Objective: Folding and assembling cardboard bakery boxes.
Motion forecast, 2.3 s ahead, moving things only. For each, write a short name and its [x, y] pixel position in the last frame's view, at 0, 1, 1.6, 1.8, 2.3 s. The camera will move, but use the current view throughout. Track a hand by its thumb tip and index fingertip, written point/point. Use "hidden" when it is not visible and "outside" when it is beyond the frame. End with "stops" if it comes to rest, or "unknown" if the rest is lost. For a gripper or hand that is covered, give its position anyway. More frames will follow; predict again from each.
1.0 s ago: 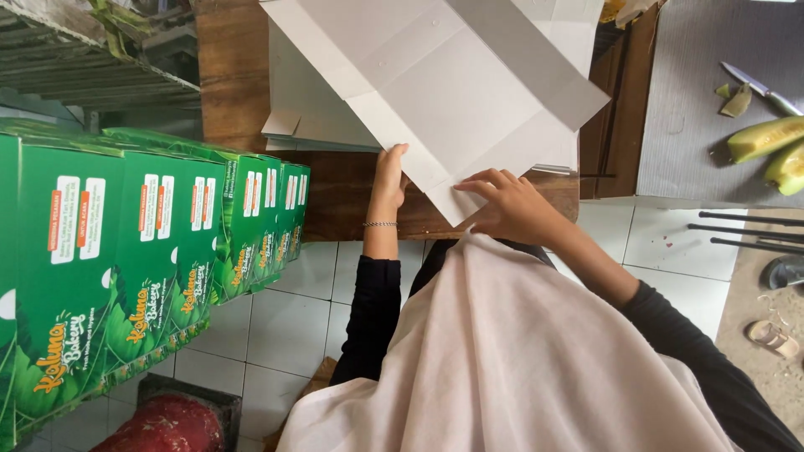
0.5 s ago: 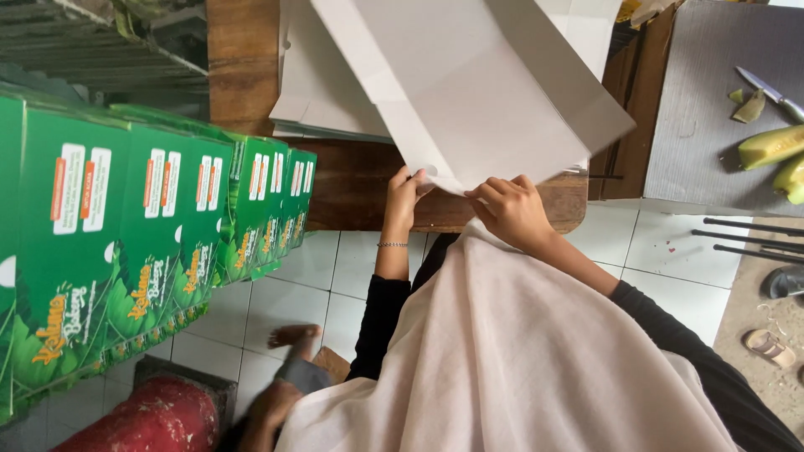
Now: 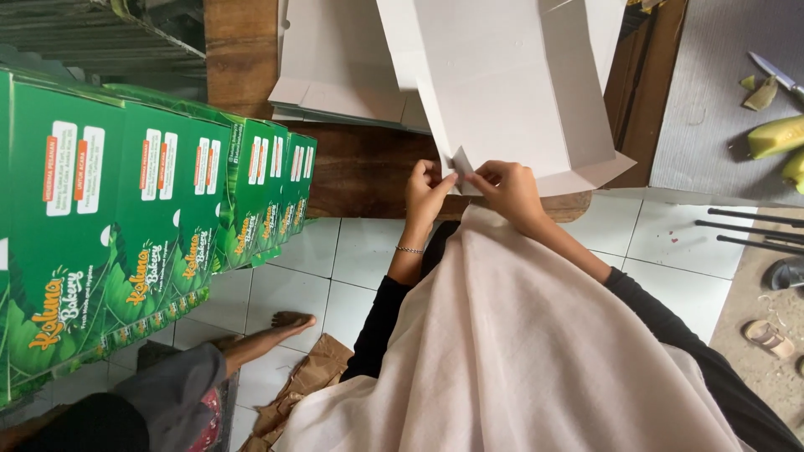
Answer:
white unfolded cardboard bakery box: [500, 78] [519, 74] [518, 77] [516, 79] [507, 80]
left hand: [455, 174]/[442, 170] [479, 165]/[464, 155] [477, 161]/[458, 147] [481, 172]/[454, 147] [448, 166]/[434, 157]
right hand: [469, 178]/[476, 181] [491, 170]/[495, 167] [485, 163]/[487, 154] [478, 160]/[475, 151] [453, 162]/[446, 156]

